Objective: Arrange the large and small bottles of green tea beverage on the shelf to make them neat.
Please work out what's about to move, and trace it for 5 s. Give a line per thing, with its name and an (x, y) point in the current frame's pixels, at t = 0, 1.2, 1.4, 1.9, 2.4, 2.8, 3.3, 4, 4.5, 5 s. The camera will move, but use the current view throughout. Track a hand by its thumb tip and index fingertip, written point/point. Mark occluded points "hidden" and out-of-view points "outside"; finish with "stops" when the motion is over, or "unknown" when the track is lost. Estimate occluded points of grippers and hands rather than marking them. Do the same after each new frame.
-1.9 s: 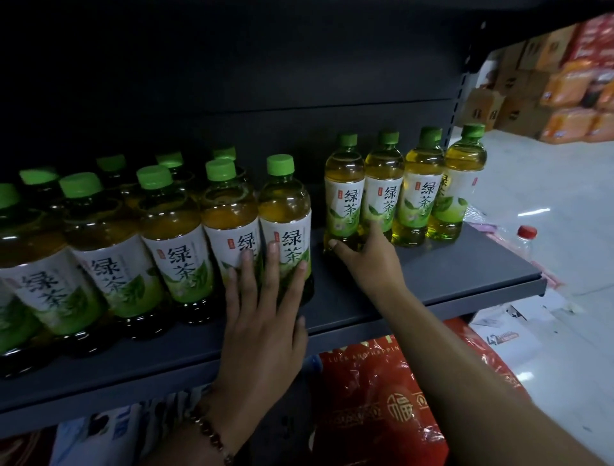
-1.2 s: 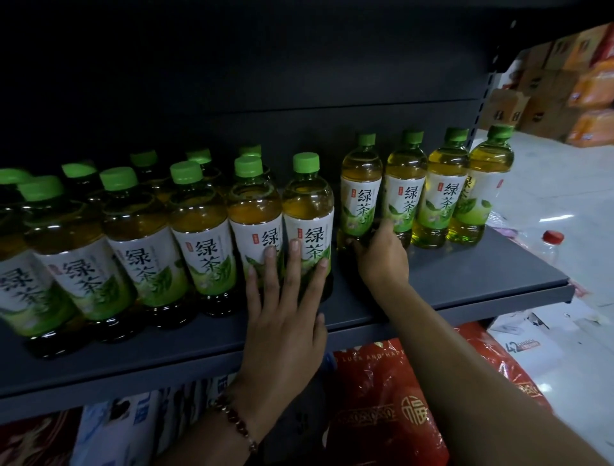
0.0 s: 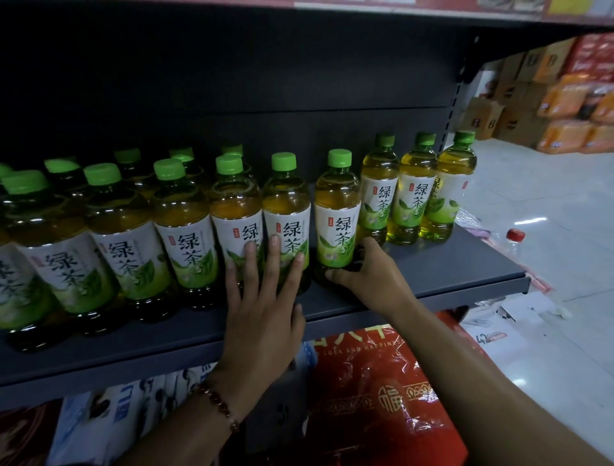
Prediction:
small green tea bottle: (337, 218) (331, 227) (331, 227) (331, 227) (333, 217) (308, 198) (275, 161) stops
small green tea bottle: (378, 192) (377, 192) (373, 191) (366, 202) (369, 199) (369, 199) (369, 199) (356, 209) (328, 204) (322, 200)
left hand: (295, 302)/(293, 253) (295, 295)/(286, 236) (293, 294)/(284, 235) (300, 304)/(293, 249) (299, 309)/(292, 254) (294, 310)/(287, 257) (295, 309)/(289, 258) (310, 308)/(290, 262) (308, 310)/(291, 263) (315, 312)/(300, 265)
right hand: (326, 271)/(347, 245) (359, 224)/(381, 211) (361, 225)/(381, 221) (356, 241)/(369, 226) (324, 268)/(338, 238) (316, 248)/(312, 226) (327, 242)/(315, 237) (335, 257)/(350, 238) (313, 252)/(329, 231) (317, 251)/(331, 220)

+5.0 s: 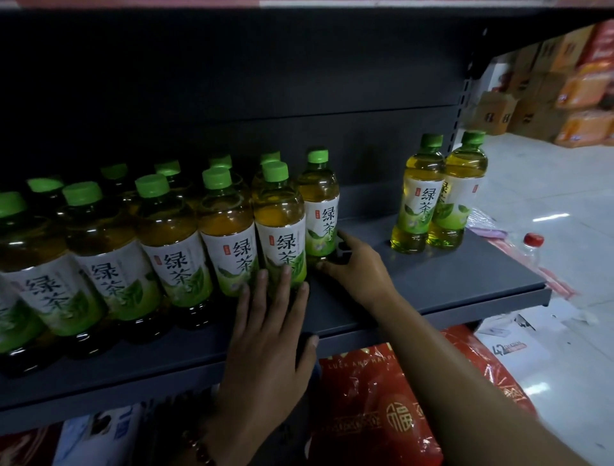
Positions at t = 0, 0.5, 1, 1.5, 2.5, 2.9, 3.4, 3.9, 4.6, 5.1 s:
small green tea bottle: (319, 210) (310, 179) stops
small green tea bottle: (419, 194) (420, 196) (415, 193) (415, 194) (374, 218) (336, 231) (330, 229) stops
small green tea bottle: (460, 190) (460, 190) (460, 190) (460, 190) (460, 190) (460, 190) (460, 190) (457, 193) (418, 190) (409, 200)
left hand: (312, 332)/(297, 280) (330, 322)/(330, 276) (317, 323)/(320, 279) (316, 326)/(319, 280) (313, 331)/(306, 277) (311, 333)/(305, 279) (323, 331)/(323, 286) (341, 333)/(339, 288) (341, 336)/(336, 284) (349, 344)/(331, 286)
right hand: (316, 264)/(331, 230) (405, 233)/(429, 223) (398, 227)/(422, 222) (401, 231)/(421, 230) (366, 270)/(377, 246) (335, 290)/(338, 256) (357, 272)/(365, 237) (436, 229)/(459, 212) (410, 227)/(432, 215) (393, 244)/(404, 220)

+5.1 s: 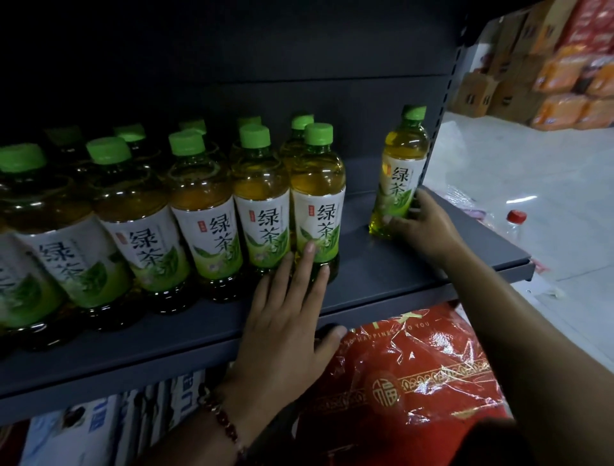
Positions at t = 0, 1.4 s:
small green tea bottle: (399, 174) (369, 208)
left hand: (338, 325)/(319, 265) (331, 339)/(307, 276)
right hand: (382, 221)/(393, 196) (374, 263)/(386, 215)

